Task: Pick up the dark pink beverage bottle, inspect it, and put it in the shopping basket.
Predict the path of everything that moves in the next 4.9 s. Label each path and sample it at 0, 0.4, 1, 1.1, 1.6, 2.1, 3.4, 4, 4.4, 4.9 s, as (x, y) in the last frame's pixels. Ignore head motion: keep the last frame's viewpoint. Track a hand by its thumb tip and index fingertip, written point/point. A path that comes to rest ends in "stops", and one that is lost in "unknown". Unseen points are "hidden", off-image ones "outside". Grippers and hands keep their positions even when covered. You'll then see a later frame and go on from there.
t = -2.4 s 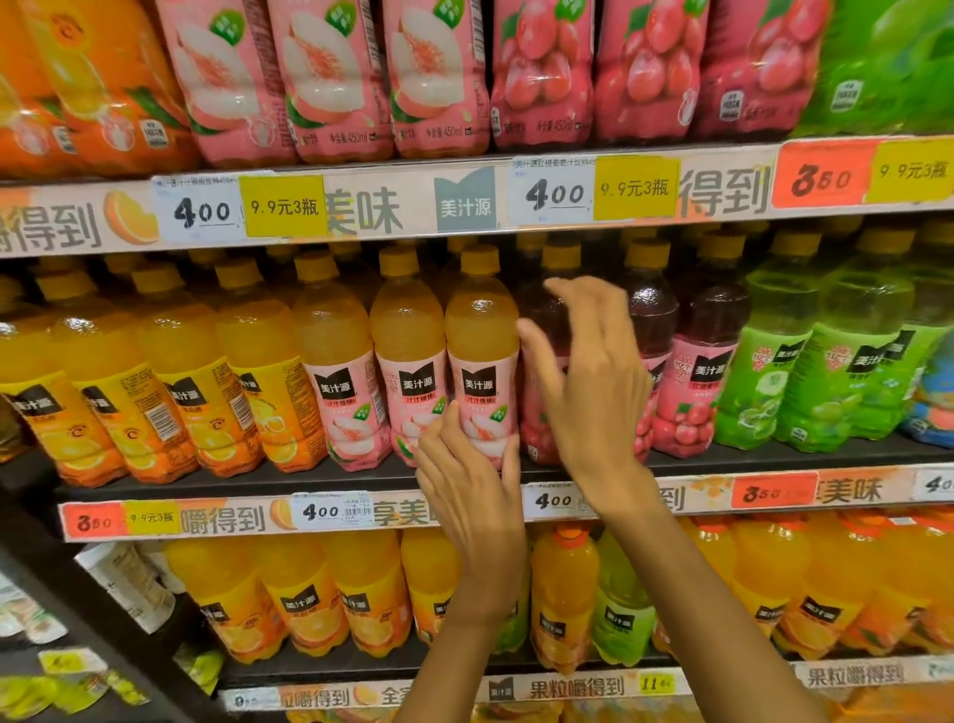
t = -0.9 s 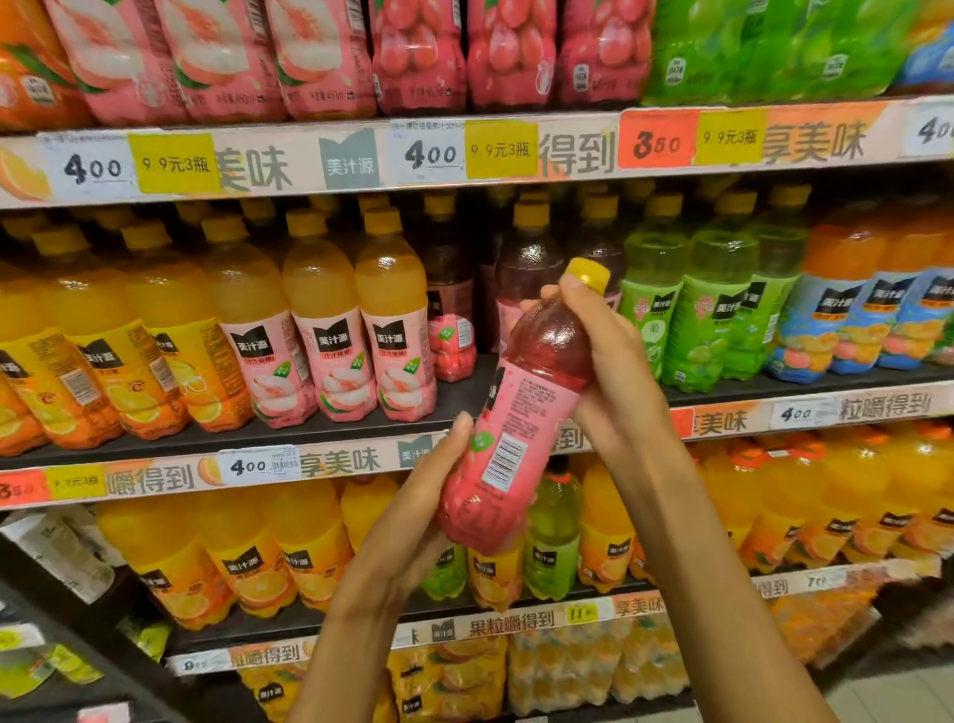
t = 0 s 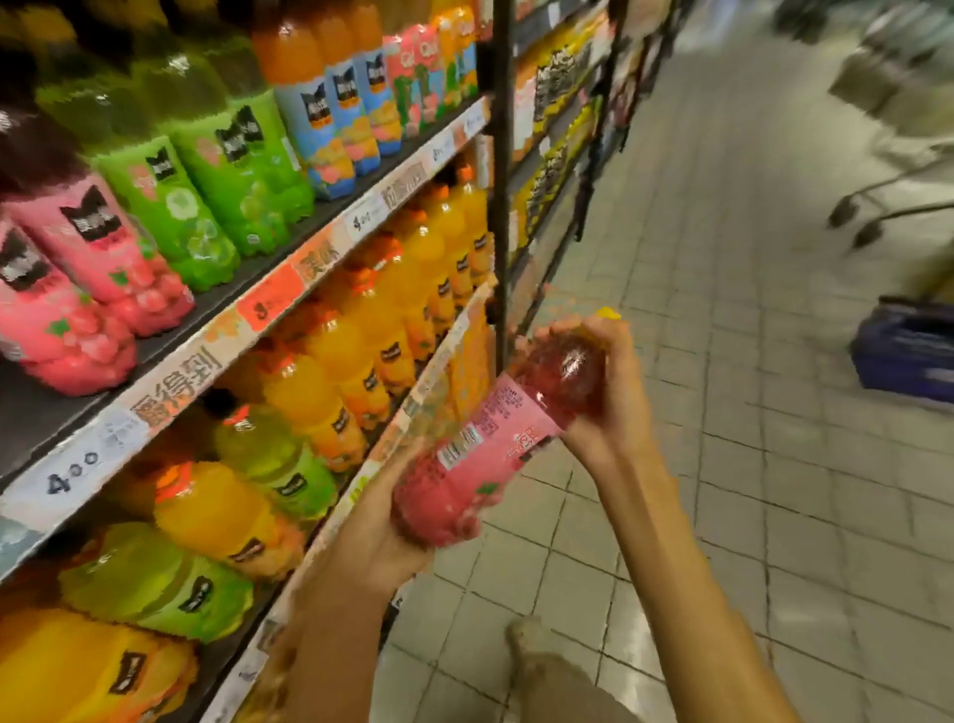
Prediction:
dark pink beverage bottle: (499, 435) (815, 459) outside outside outside outside (904, 373) (902, 376) (902, 376) hidden
left hand: (440, 441)/(483, 447) (740, 446)/(749, 466) (940, 274)/(936, 298) (950, 239)/(948, 260) outside outside (881, 361)/(877, 367) outside outside outside
right hand: (561, 319)/(548, 329) outside/(929, 395) outside outside outside outside (929, 377)/(936, 372) outside outside outside

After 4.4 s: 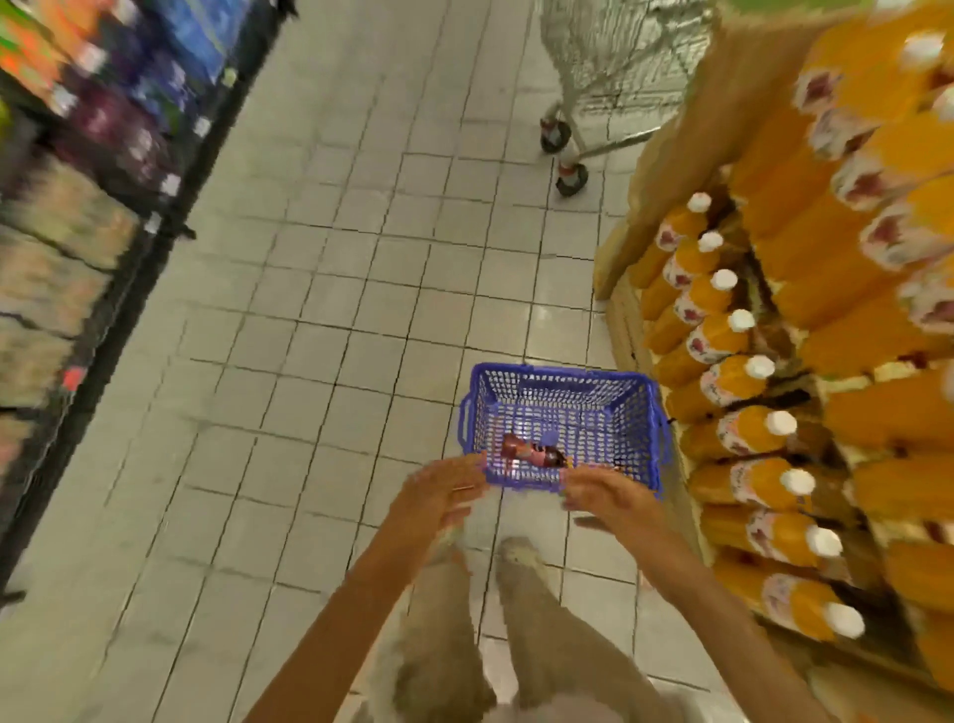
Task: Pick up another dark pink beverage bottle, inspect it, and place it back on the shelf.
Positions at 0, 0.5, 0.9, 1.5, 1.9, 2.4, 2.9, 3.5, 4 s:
left hand: (467, 465)/(483, 466) outside outside outside outside unknown
right hand: (574, 493)/(564, 484) (351, 697)/(337, 685) outside outside outside unknown

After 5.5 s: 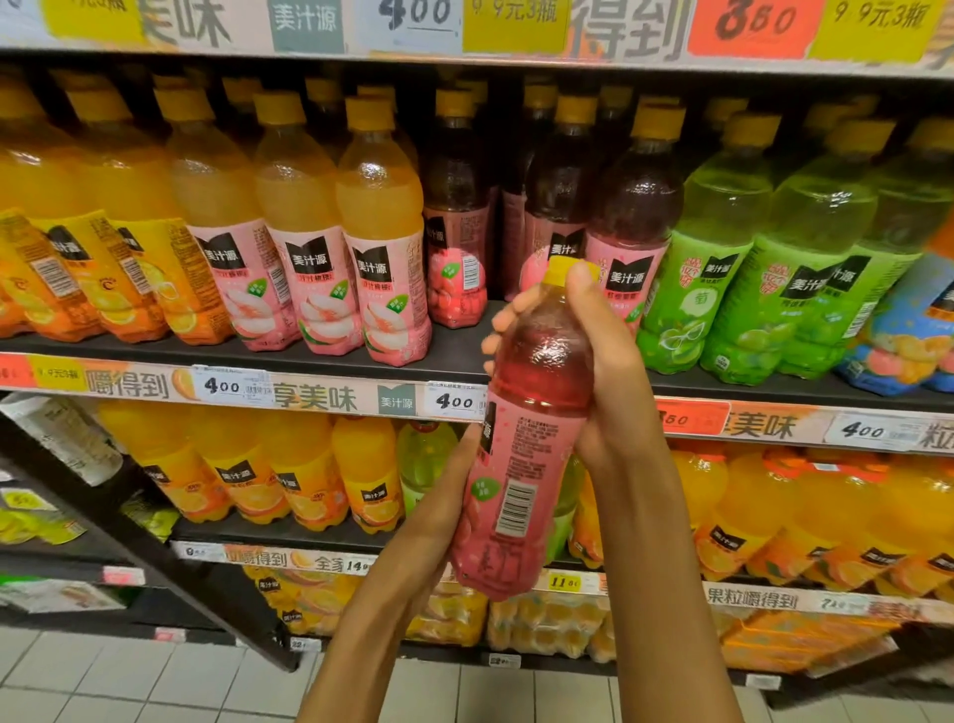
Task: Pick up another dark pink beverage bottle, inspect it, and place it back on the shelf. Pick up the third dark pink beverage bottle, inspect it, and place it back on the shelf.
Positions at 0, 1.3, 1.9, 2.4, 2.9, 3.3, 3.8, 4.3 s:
dark pink beverage bottle: (529, 429) (516, 427) (510, 407) (504, 389) (528, 268) (530, 253) stops
left hand: (479, 427)/(537, 457) (481, 395)/(529, 475) unknown
right hand: (560, 270)/(512, 311) (533, 285)/(494, 304) unknown

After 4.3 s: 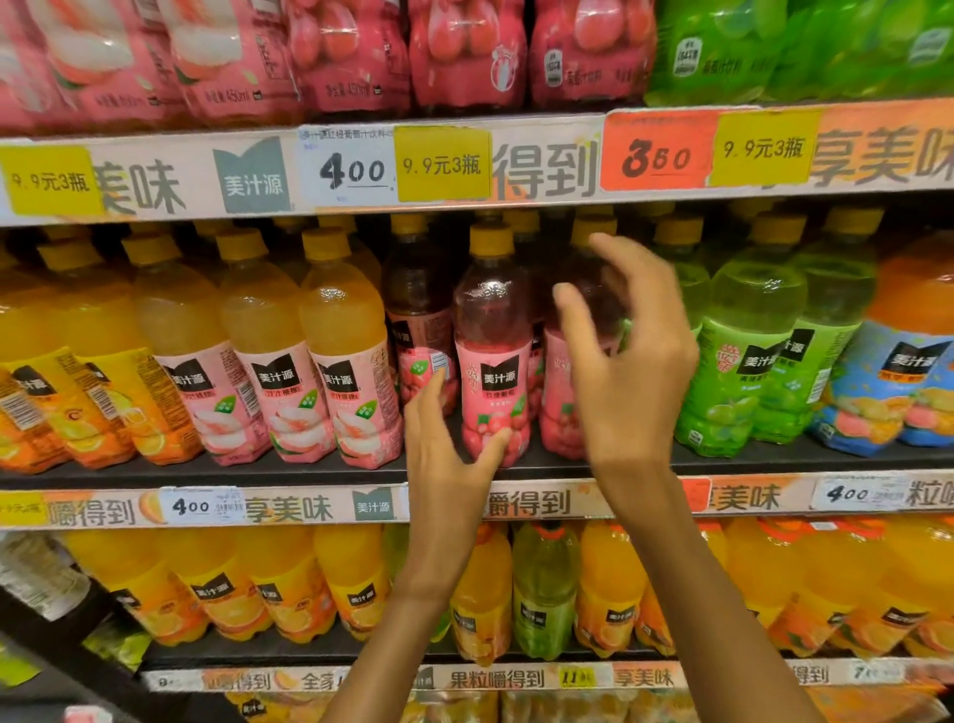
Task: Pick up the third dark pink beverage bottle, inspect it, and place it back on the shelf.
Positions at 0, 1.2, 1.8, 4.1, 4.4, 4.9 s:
dark pink beverage bottle: (580, 343) (624, 420) (586, 493) (660, 547) (647, 508) (678, 485)
left hand: (508, 427)/(449, 368) (637, 480)/(631, 482) (534, 485)/(597, 549) (757, 641)/(777, 576) (690, 587)/(690, 586) (702, 587)/(646, 476)
right hand: (568, 282)/(597, 241) (628, 308)/(598, 298) (589, 341)/(558, 366) (597, 385)/(571, 421) (647, 301)/(589, 333) (681, 438)/(636, 359)

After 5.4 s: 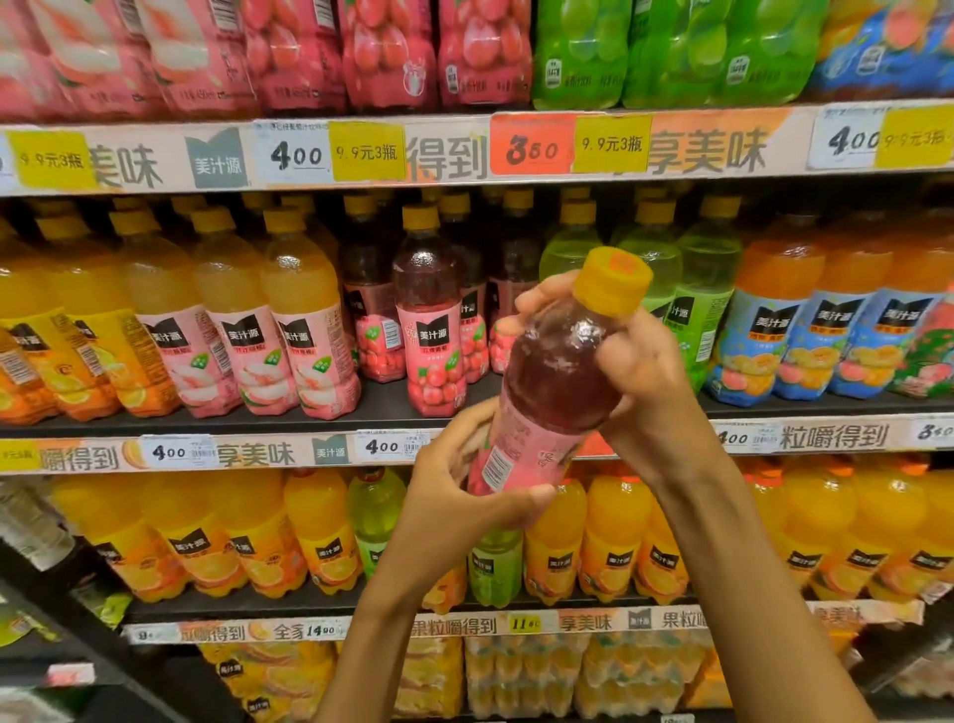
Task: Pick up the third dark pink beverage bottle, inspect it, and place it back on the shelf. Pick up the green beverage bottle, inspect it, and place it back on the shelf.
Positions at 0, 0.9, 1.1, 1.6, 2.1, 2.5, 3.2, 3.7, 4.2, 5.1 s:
dark pink beverage bottle: (555, 380) (535, 410) (534, 403) (548, 353) (531, 325) (515, 317) (503, 305) stops
green beverage bottle: (569, 256) (569, 256) (569, 256) (569, 256) (569, 256) (569, 256) (569, 256) (569, 256) (596, 327) (561, 434)
left hand: (555, 491)/(532, 402) (478, 415)/(528, 428) (502, 414)/(534, 437) (513, 378)/(525, 379) (547, 401)/(500, 347) (536, 390)/(488, 350) (520, 386)/(478, 333) (536, 399)/(515, 342) (612, 436)/(545, 340) (522, 430)/(597, 474)
right hand: (574, 340)/(529, 283) (522, 313)/(510, 310) (535, 293)/(518, 306) (543, 264)/(534, 269) (506, 264)/(533, 238) (514, 308)/(536, 248) (502, 280)/(528, 241) (550, 275)/(604, 241) (554, 302)/(583, 269) (590, 282)/(538, 308)

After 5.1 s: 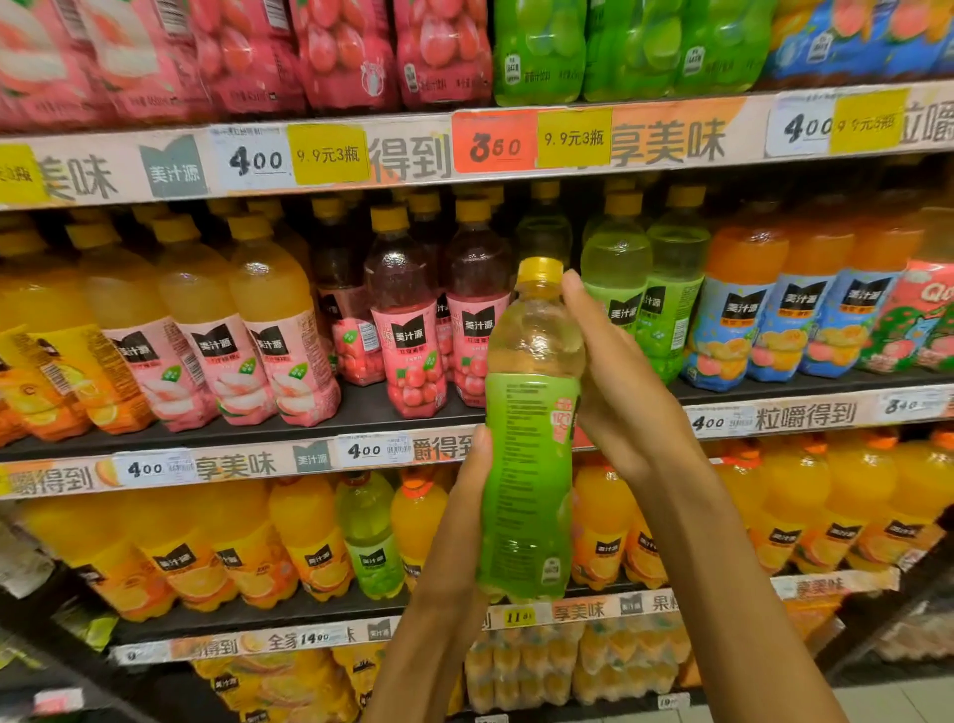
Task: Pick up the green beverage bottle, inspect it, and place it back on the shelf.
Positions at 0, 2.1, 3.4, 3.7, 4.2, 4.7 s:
green beverage bottle: (532, 429) (573, 442) (582, 418) (568, 377) (559, 396) (557, 383)
left hand: (498, 427)/(575, 466) (589, 444)/(632, 451) (601, 511)/(556, 404) (516, 434)/(553, 422) (525, 418)/(560, 427) (512, 412)/(568, 419)
right hand: (558, 276)/(508, 304) (565, 295)/(525, 330) (583, 338)/(540, 314) (609, 272)/(558, 263) (565, 298)/(541, 291) (571, 278)/(537, 272)

